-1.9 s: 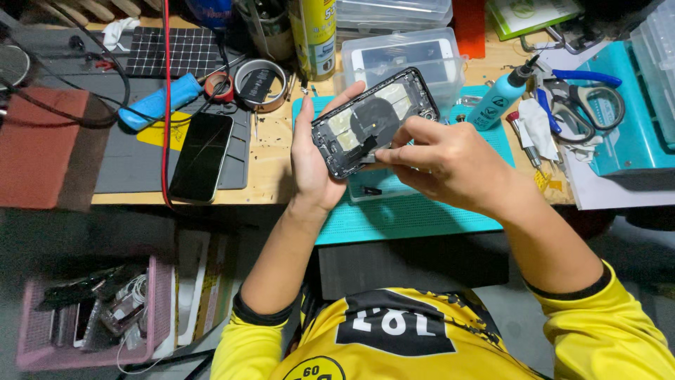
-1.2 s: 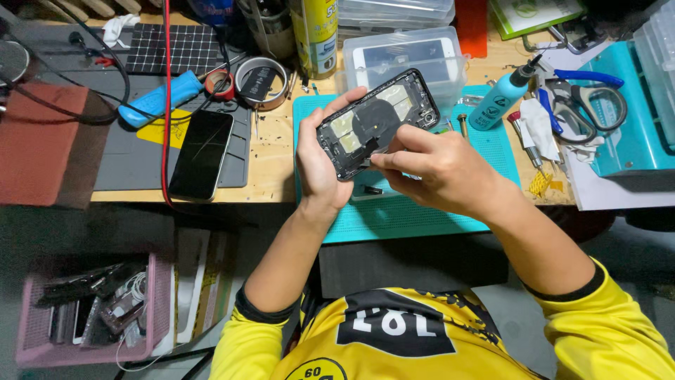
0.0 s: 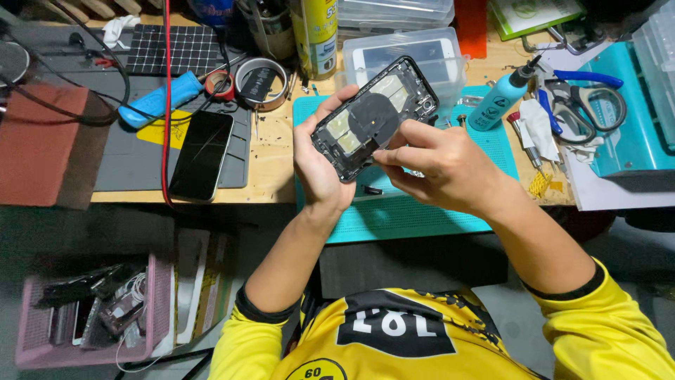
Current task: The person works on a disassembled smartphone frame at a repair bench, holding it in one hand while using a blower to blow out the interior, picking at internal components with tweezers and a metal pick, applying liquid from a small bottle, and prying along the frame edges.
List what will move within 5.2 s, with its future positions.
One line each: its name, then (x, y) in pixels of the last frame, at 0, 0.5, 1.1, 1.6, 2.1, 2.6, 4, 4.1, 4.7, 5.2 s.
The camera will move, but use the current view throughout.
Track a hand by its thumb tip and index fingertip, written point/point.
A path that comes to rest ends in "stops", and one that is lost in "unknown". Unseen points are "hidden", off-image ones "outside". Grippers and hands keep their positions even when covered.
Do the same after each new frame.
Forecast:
disassembled smartphone frame: (374, 118) (380, 123) (387, 132) stops
left hand: (309, 114)/(350, 88) (318, 113)/(360, 92) (328, 113)/(372, 98) (328, 116)/(372, 101) (329, 116)/(373, 103) (327, 116)/(373, 100) stops
right hand: (389, 169)/(378, 158) (392, 171)/(386, 160) (401, 176)/(394, 165) (395, 177)/(396, 168) (398, 178)/(393, 168) (401, 179)/(392, 168) (401, 176)/(386, 165) (401, 176)/(386, 166) (395, 175)/(385, 165) (389, 172)/(391, 168)

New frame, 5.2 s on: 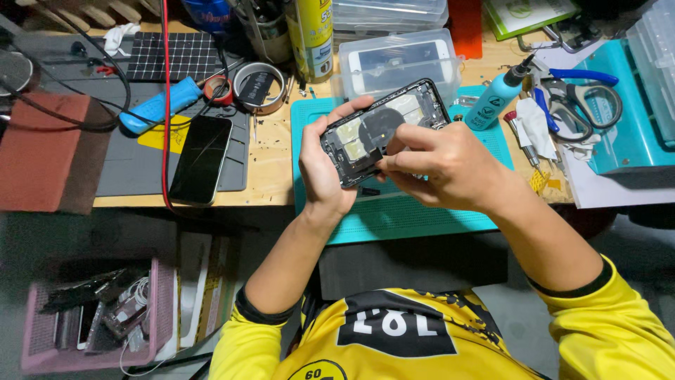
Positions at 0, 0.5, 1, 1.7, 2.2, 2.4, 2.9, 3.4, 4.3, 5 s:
disassembled smartphone frame: (383, 132) (384, 132) (384, 133) (382, 134) (392, 127) (390, 129) (389, 130) (387, 129) (392, 142) (393, 151)
left hand: (321, 116)/(367, 99) (323, 116)/(367, 99) (324, 117)/(368, 101) (323, 118)/(367, 102) (331, 114)/(376, 97) (329, 114)/(375, 97) (323, 116)/(372, 100) (320, 118)/(372, 98) (331, 119)/(385, 107) (338, 121)/(393, 115)
right hand: (387, 173)/(389, 169) (389, 176)/(388, 169) (390, 175)/(388, 172) (389, 176)/(389, 171) (395, 177)/(390, 170) (392, 178)/(387, 171) (398, 181)/(391, 172) (400, 179)/(396, 171) stops

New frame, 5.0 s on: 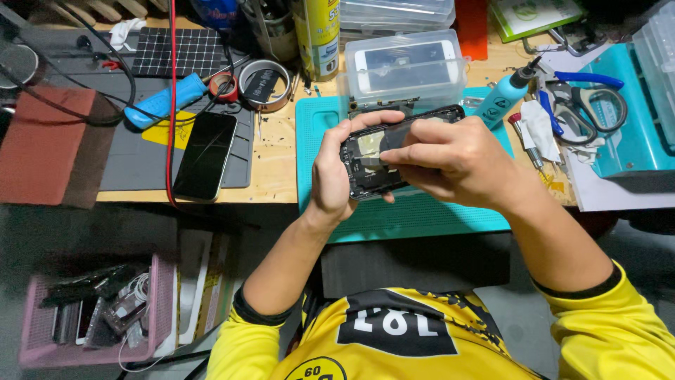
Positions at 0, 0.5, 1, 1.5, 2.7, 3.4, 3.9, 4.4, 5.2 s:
disassembled smartphone frame: (397, 150) (394, 135) (399, 136) (398, 144) (397, 144) (398, 149) (397, 132) (374, 138) (383, 157)
left hand: (342, 119)/(398, 114) (332, 121)/(382, 102) (341, 120)/(389, 103) (344, 119)/(396, 109) (342, 117)/(393, 109) (345, 118)/(398, 112) (340, 121)/(369, 84) (362, 148)/(336, 80) (359, 142)/(363, 103)
right hand: (402, 174)/(385, 159) (404, 170)/(383, 154) (410, 166)/(388, 150) (410, 164)/(390, 149) (410, 172)/(391, 157) (409, 176)/(391, 161) (402, 147)/(390, 132) (385, 148)/(380, 130) (391, 157)/(393, 150)

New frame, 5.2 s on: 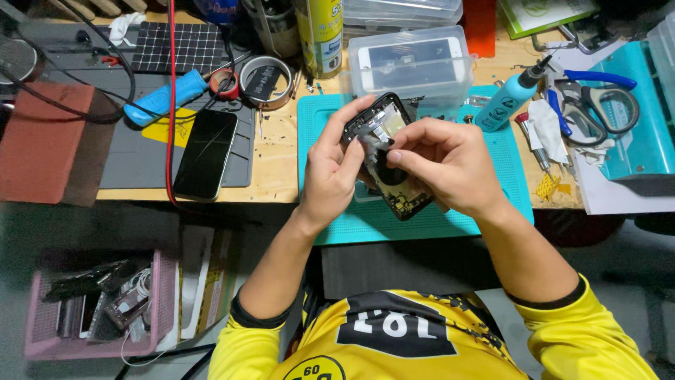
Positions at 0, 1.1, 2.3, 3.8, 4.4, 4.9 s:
disassembled smartphone frame: (386, 156) (394, 170) (394, 177) (384, 175) (382, 178) (385, 189)
flat metal pry tool: hidden (485, 130) (448, 155) (441, 159) (489, 137) (482, 150)
left hand: (363, 141)/(367, 101) (367, 117)/(386, 102) (380, 121)/(391, 106) (378, 133)/(382, 104) (385, 137)/(381, 105) (391, 151)/(389, 118)
right hand: (395, 156)/(397, 149) (445, 128)/(445, 116) (430, 152)/(422, 142) (436, 158)/(422, 147) (471, 141)/(469, 132) (449, 148)/(441, 140)

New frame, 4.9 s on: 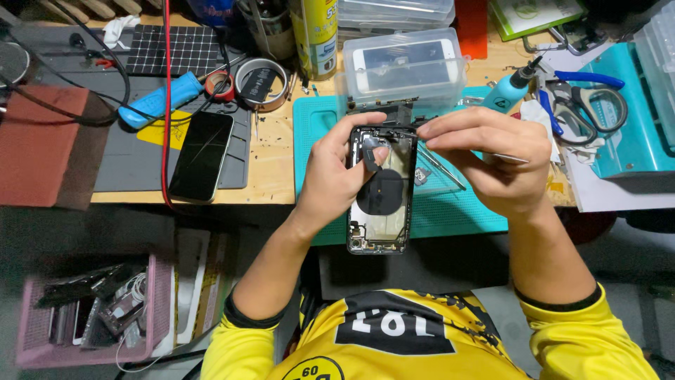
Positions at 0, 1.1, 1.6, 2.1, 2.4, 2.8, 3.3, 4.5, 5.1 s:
disassembled smartphone frame: (381, 190) (387, 194) (389, 193) (393, 196) (393, 197) (393, 199) (392, 197) (392, 201) (392, 205)
flat metal pry tool: (475, 150) (458, 161) (449, 163) (458, 137) (460, 135) (449, 150) (453, 130) (459, 124) (462, 153)
left hand: (386, 153)/(383, 120) (393, 157)/(394, 122) (395, 154)/(395, 124) (399, 157)/(401, 130) (398, 159)/(402, 132) (394, 158)/(392, 136) (396, 158)/(394, 136) (398, 163)/(398, 140) (400, 167)/(402, 144)
right hand: (442, 148)/(434, 141) (422, 150)/(415, 147) (415, 148)/(406, 145) (413, 140)/(413, 130) (419, 141)/(416, 130) (405, 146)/(404, 140) (410, 141)/(410, 132) (412, 140)/(416, 134) (418, 155)/(418, 146)

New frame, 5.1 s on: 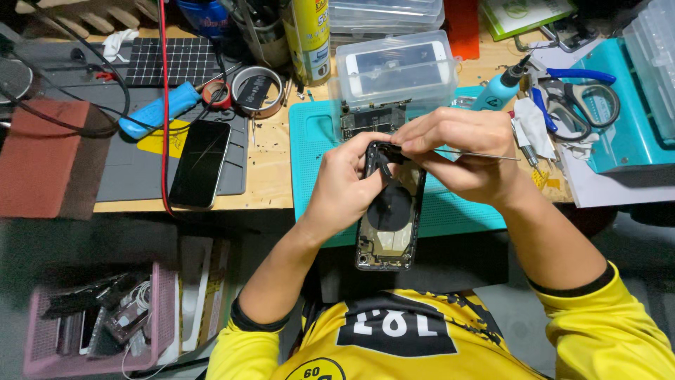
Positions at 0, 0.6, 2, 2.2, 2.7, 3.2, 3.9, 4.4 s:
flat metal pry tool: (456, 152) (454, 159) (452, 133) (453, 135) (464, 109) (459, 159) (460, 108) (494, 112)
right hand: (413, 155)/(413, 147) (413, 154)/(414, 150) (414, 146)/(414, 140) (415, 146)/(415, 143) (424, 141)/(423, 137) (425, 152)/(420, 148) (422, 137)/(420, 134) (442, 127)/(451, 125)

